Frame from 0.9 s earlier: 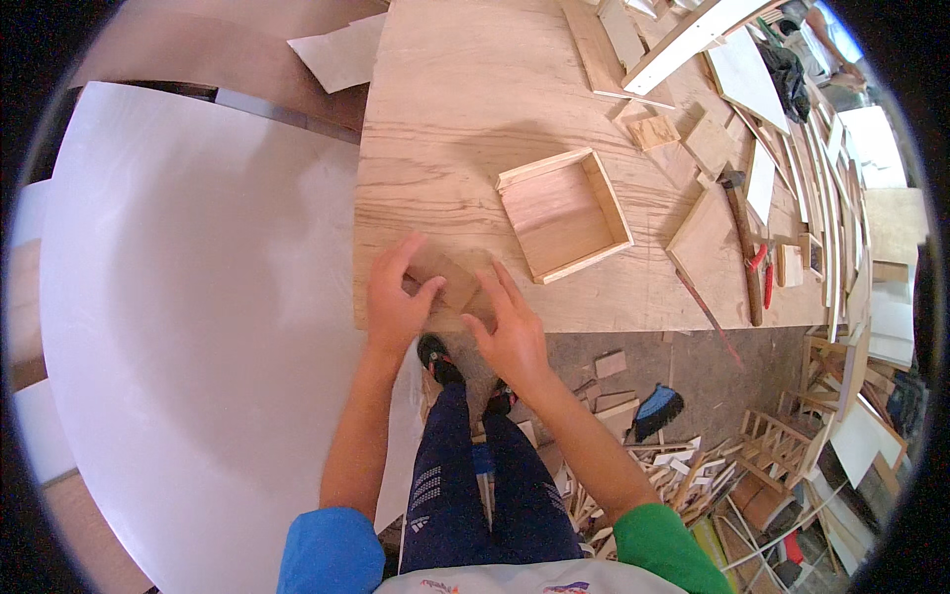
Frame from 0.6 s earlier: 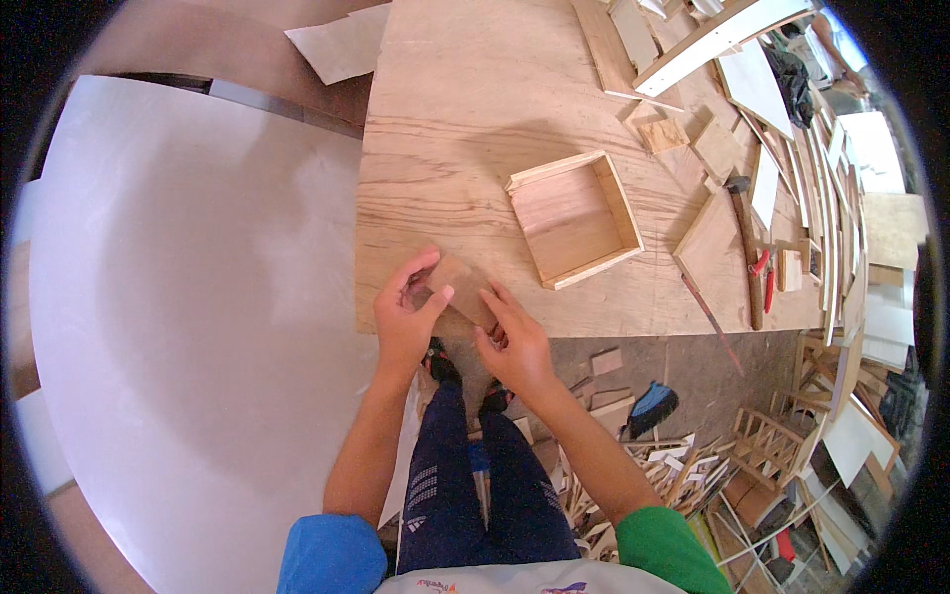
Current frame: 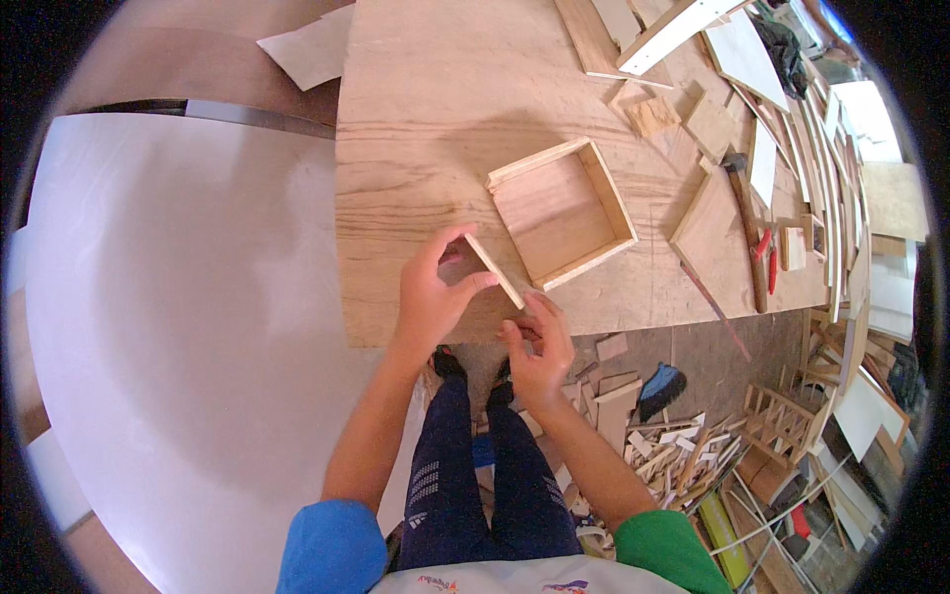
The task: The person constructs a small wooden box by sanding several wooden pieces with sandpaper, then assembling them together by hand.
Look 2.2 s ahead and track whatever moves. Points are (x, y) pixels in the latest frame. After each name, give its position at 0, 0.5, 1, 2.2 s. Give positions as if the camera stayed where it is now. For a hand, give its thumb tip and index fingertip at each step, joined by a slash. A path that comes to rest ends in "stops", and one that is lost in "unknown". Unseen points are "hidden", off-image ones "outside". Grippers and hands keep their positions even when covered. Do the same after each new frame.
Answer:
small rectangular wooden panel: (491, 272) (506, 256) (512, 254) (502, 260)
left hand: (494, 276)/(473, 229) (508, 265)/(486, 215) (510, 263)/(492, 210) (490, 244)/(486, 217)
right hand: (509, 323)/(526, 299) (536, 321)/(544, 319) (549, 313)/(557, 311) (517, 304)/(537, 289)

